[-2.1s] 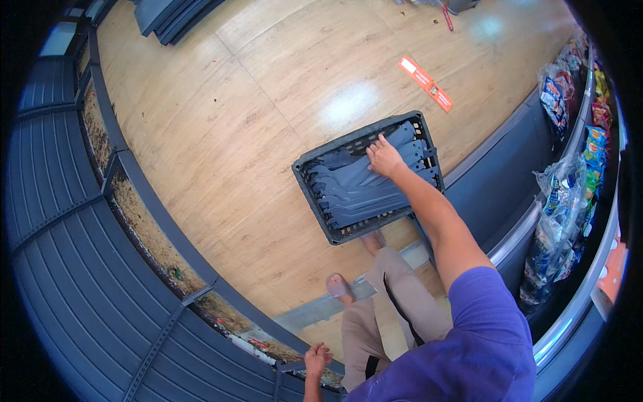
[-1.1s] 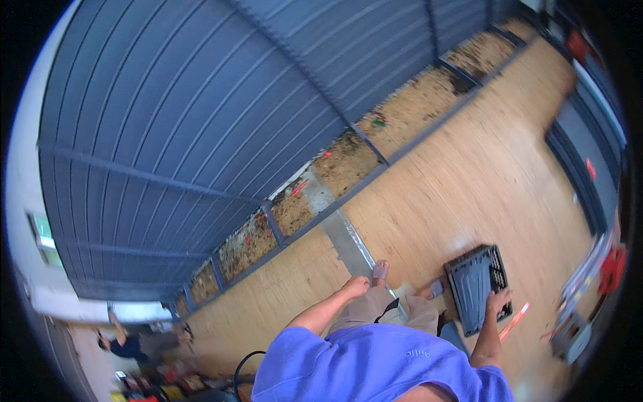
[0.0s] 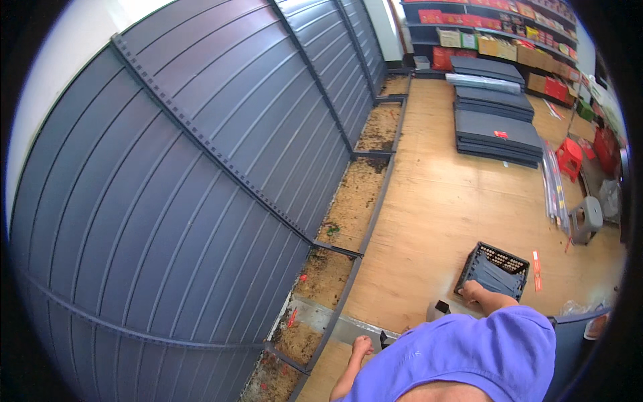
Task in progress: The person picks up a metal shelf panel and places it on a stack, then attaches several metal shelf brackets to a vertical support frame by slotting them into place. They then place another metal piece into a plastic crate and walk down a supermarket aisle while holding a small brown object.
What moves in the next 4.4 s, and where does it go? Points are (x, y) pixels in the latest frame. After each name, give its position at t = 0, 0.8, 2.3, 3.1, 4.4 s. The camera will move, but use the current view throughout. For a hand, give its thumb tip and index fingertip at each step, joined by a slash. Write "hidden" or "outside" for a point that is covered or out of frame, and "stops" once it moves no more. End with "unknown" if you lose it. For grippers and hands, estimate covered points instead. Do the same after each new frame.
left hand: (369, 340)/(372, 341) (357, 281)/(357, 284) (228, 168)/(226, 180) (401, 282)/(404, 285) (403, 314)/(407, 312)
right hand: (460, 295)/(465, 297) (463, 235)/(463, 236) (405, 188)/(405, 187) (382, 184)/(379, 185) (358, 240)/(357, 239)

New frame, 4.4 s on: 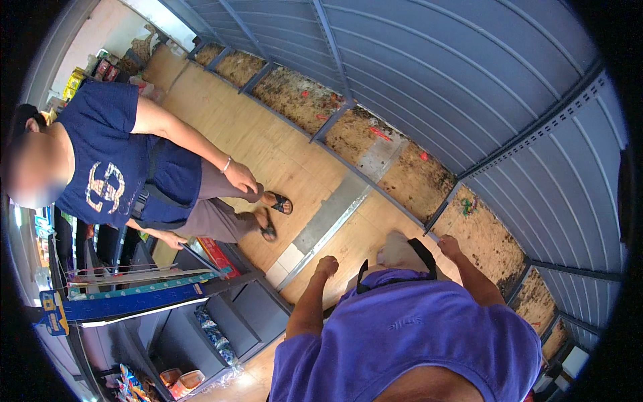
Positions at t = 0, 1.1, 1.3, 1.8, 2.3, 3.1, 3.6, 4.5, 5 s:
left hand: (336, 264)/(337, 267) (280, 204)/(281, 205) (269, 218)/(272, 221) (221, 178)/(225, 180) (195, 183)/(194, 184) (172, 138)/(174, 140) (163, 125)/(165, 129) (151, 116)/(153, 117) (154, 126)/(155, 128)
right hand: (438, 246)/(440, 244) (343, 135)/(344, 135) (299, 139)/(298, 137) (291, 114)/(296, 114) (227, 107)/(233, 106) (224, 99)/(227, 98) (195, 80)/(198, 79) (180, 80)/(182, 79) (157, 87)/(159, 86)

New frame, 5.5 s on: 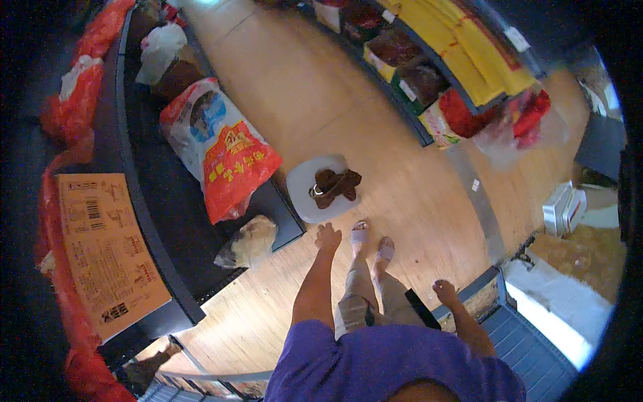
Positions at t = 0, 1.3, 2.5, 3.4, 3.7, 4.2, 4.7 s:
brown star-shaped plush object: (337, 187) (322, 268) (346, 378) (286, 389) (258, 392) (212, 390) (177, 368)
left hand: (339, 233)/(329, 225) (319, 282)/(317, 277) (348, 379)/(343, 378) (292, 386)/(288, 383) (266, 390)/(263, 388) (218, 389)/(217, 387) (183, 369)/(182, 365)
right hand: (434, 287)/(436, 284) (429, 241)/(428, 240) (384, 242)/(384, 238) (310, 296)/(310, 288) (275, 300)/(276, 293) (206, 321)/(208, 315) (213, 309)/(217, 305)

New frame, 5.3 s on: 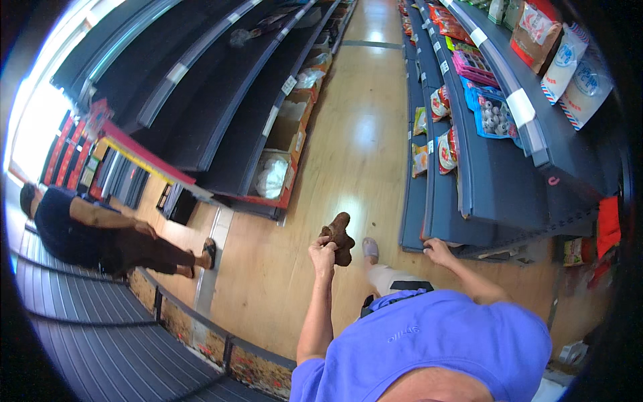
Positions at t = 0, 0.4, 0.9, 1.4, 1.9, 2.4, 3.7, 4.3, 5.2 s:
brown star-shaped plush object: (339, 239) (329, 161) (336, 83) (356, 48) (348, 19) (356, 5) outside outside outside
left hand: (333, 244)/(330, 237) (320, 164)/(318, 159) (332, 83)/(332, 82) (351, 48)/(352, 48) (343, 20)/(344, 19) (353, 5)/(354, 5) outside outside outside
right hand: (425, 251)/(425, 244) (399, 175)/(400, 171) (400, 141)/(401, 142) (424, 171)/(426, 176) (388, 14)/(379, 13) (405, 73)/(408, 76) (412, 24)/(413, 26) outside outside

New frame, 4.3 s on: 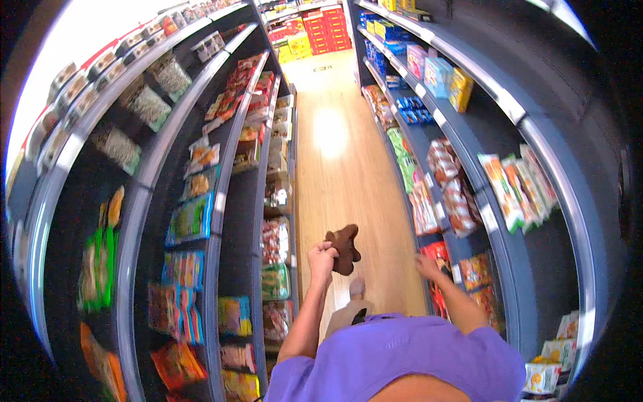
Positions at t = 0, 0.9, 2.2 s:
brown star-shaped plush object: (344, 249) (314, 95) (308, 41)
left hand: (335, 252)/(332, 243) (308, 97)/(307, 95) (305, 41)/(305, 40)
right hand: (418, 266)/(418, 264) (368, 132)/(370, 132) (331, 52)/(333, 54)

